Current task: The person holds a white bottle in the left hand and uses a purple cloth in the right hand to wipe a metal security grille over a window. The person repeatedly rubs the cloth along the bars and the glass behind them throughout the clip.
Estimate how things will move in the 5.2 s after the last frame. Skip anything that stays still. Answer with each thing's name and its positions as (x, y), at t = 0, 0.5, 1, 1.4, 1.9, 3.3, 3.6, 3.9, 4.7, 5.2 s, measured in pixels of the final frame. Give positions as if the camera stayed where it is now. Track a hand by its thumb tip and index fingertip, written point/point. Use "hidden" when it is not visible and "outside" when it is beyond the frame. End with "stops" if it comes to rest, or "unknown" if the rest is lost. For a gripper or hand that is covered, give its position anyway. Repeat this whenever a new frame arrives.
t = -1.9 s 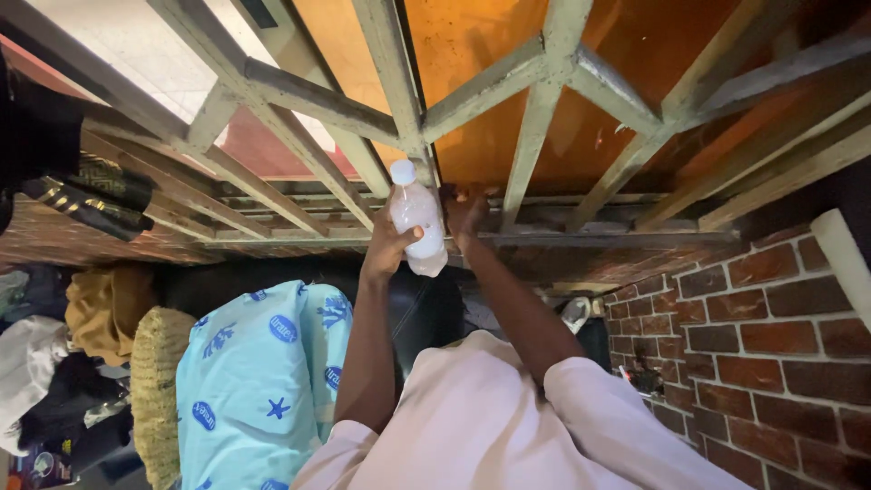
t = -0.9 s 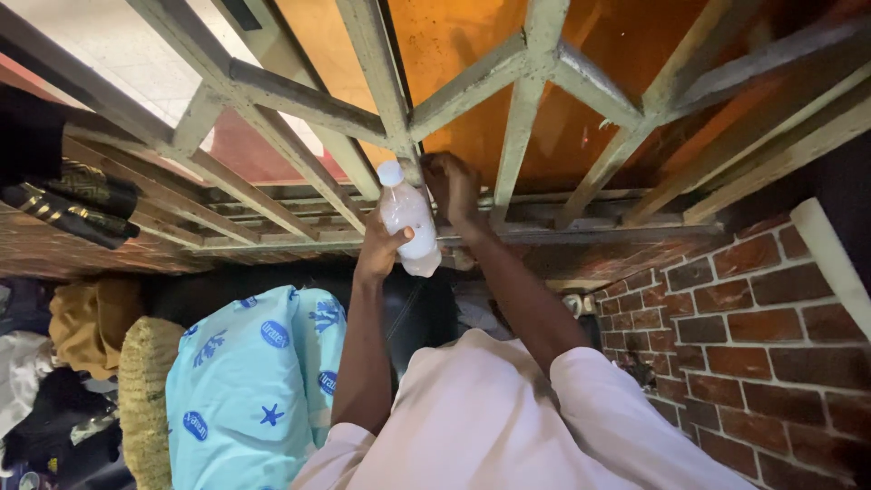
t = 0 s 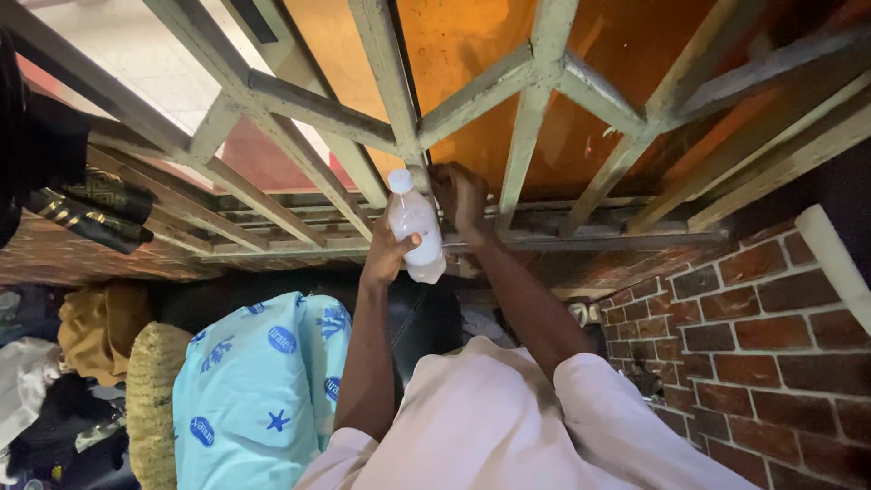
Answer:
purple cloth: (441, 178) (440, 155) (450, 201) (450, 137) (447, 193) (452, 183) (460, 147) (456, 172) (449, 156) (455, 178)
left hand: (421, 236)/(414, 195) (421, 237)/(419, 205) (423, 241)/(420, 205) (421, 243)/(417, 206) (431, 238)/(416, 192) (439, 238)/(419, 189) stops
right hand: (428, 173)/(434, 165) (438, 150)/(439, 144) (435, 202)/(447, 200) (441, 128)/(448, 129) (454, 187)/(457, 187) (463, 175)/(453, 175) (454, 156)/(473, 131) (445, 188)/(449, 168) (439, 175)/(446, 148) (469, 172)/(476, 164)

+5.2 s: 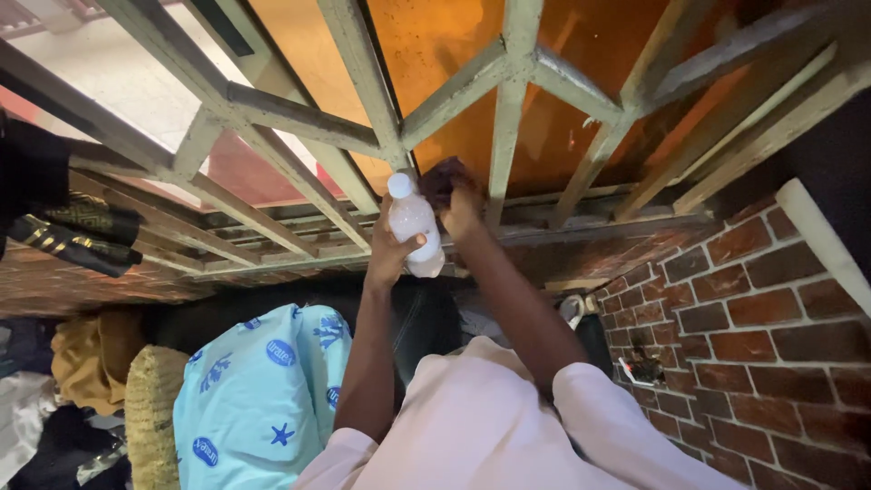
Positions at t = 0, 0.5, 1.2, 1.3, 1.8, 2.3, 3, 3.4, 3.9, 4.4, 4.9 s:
purple cloth: (441, 180) (433, 179) (436, 179) (433, 164) (434, 174) (429, 171) (424, 152) (434, 190) (429, 159) (438, 199) (425, 162)
right hand: (454, 174)/(461, 165) (441, 165)/(441, 163) (451, 157)/(448, 163) (453, 143)/(450, 150) (445, 154)/(443, 160) (436, 161)/(442, 175) (429, 144)/(433, 133) (433, 191)/(439, 189) (422, 158)/(433, 159) (437, 194)/(442, 194) (434, 155)/(437, 161)

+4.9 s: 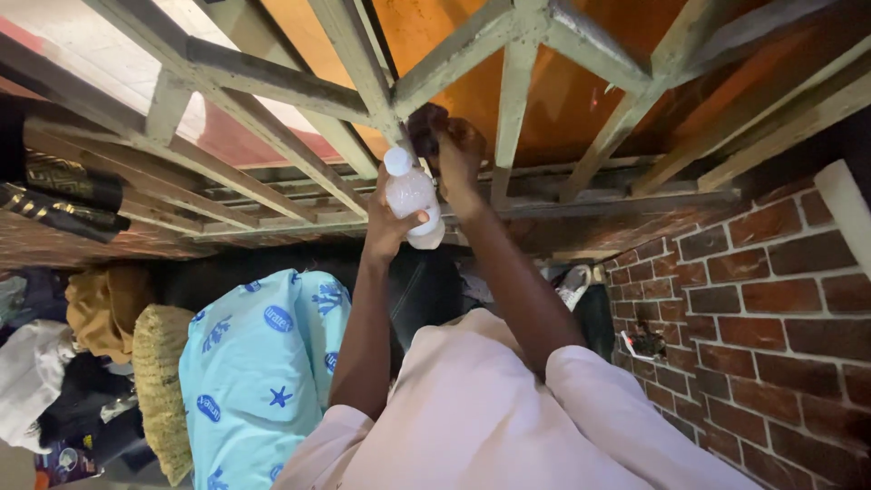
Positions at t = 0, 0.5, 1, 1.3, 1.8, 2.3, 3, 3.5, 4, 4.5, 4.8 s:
purple cloth: (427, 129) (444, 153) (439, 157) (437, 122) (442, 112) (450, 112) (455, 110) (441, 126) (435, 132) (475, 103) (467, 114)
left hand: (431, 215)/(408, 164) (426, 215)/(407, 164) (428, 218)/(400, 163) (429, 218)/(406, 163) (430, 216)/(403, 159) (430, 213)/(412, 153) (440, 214)/(428, 161) (439, 216)/(427, 163) (437, 217)/(426, 165) (430, 214)/(423, 161) (446, 213)/(434, 167)
right hand: (437, 122)/(441, 129) (458, 139)/(460, 148) (448, 140)/(442, 143) (446, 115)/(452, 113) (436, 109)/(447, 101) (456, 117)/(468, 108) (474, 99)/(461, 89) (454, 122)/(444, 116) (434, 134)/(434, 138) (467, 124)/(462, 112) (456, 155)/(457, 127)

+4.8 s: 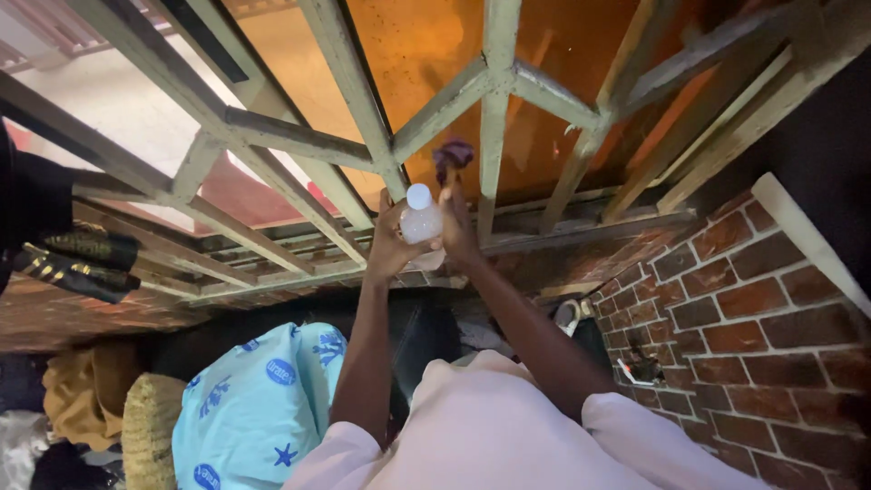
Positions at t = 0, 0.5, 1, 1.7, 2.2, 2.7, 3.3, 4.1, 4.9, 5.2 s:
purple cloth: (453, 158) (428, 156) (455, 139) (452, 158) (445, 181) (454, 184) (439, 191) (424, 131) (428, 189) (422, 167)
left hand: (442, 245)/(428, 204) (432, 246)/(391, 189) (439, 252)/(425, 205) (418, 242)/(403, 205) (430, 247)/(403, 199) (433, 252)/(413, 211) stops
right hand: (447, 192)/(445, 170) (435, 200)/(432, 177) (424, 198)/(429, 165) (434, 203)/(453, 163) (440, 216)/(441, 192) (451, 212)/(456, 191) (465, 186)/(444, 178) (442, 153)/(440, 137) (425, 202)/(428, 185) (432, 185)/(432, 169)

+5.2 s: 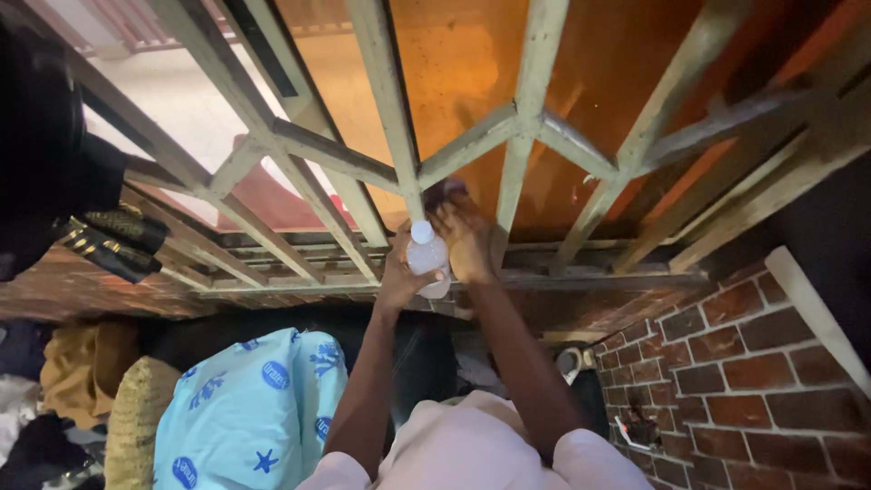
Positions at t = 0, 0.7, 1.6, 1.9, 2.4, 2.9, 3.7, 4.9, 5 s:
white plastic bottle: (427, 259) (427, 257) (420, 260) (413, 261) (419, 257) (436, 250) (428, 244) stops
purple cloth: (444, 193) (456, 184) (486, 183) (451, 195) (449, 207) (465, 183) (474, 128) (455, 204) (471, 200)
left hand: (446, 275)/(428, 228) (446, 276)/(430, 232) (432, 276)/(416, 226) (417, 283)/(421, 232) (430, 282)/(427, 229) (451, 274)/(441, 215) (441, 268)/(434, 210) (443, 265)/(440, 220) (445, 261)/(436, 215)
right hand: (451, 211)/(453, 196) (455, 211)/(470, 185) (451, 215)/(481, 187) (425, 239)/(428, 197) (420, 245)/(431, 204) (425, 227)/(438, 176) (429, 183)/(443, 153) (431, 234)/(438, 203) (434, 233)/(444, 204)

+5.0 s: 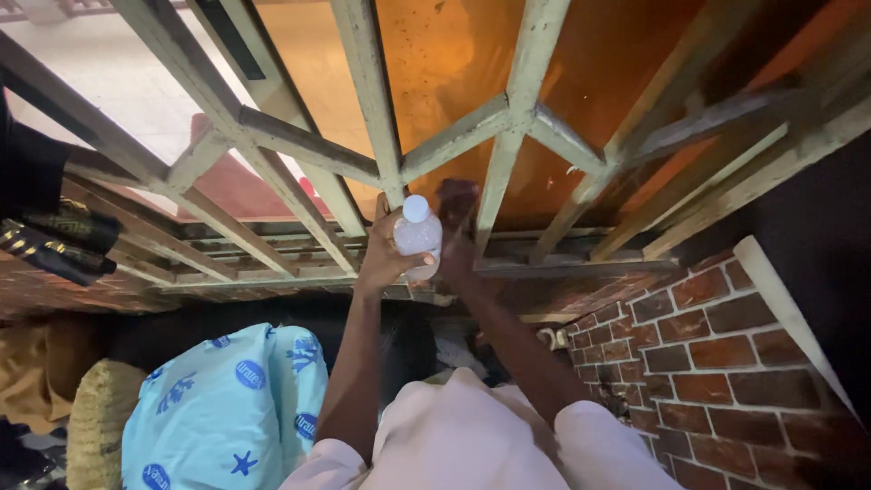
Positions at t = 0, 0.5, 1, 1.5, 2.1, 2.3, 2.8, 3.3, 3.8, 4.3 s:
purple cloth: (459, 196) (468, 208) (444, 196) (441, 222) (444, 232) (444, 211) (452, 228) (432, 204) (428, 209) (439, 187)
left hand: (436, 261)/(426, 212) (434, 260)/(427, 216) (430, 273)/(419, 227) (435, 270)/(423, 229) (436, 273)/(425, 229) (439, 274)/(427, 231) (439, 276)/(426, 231) (433, 271)/(423, 229) (437, 273)/(427, 224) (440, 272)/(430, 228)
right hand: (421, 229)/(432, 200) (425, 239)/(430, 224) (425, 226)/(437, 196) (412, 255)/(415, 227) (435, 236)/(436, 223) (442, 209)/(436, 206) (442, 220)/(435, 220) (426, 206)/(423, 200) (430, 221)/(422, 214) (457, 200)/(444, 197)

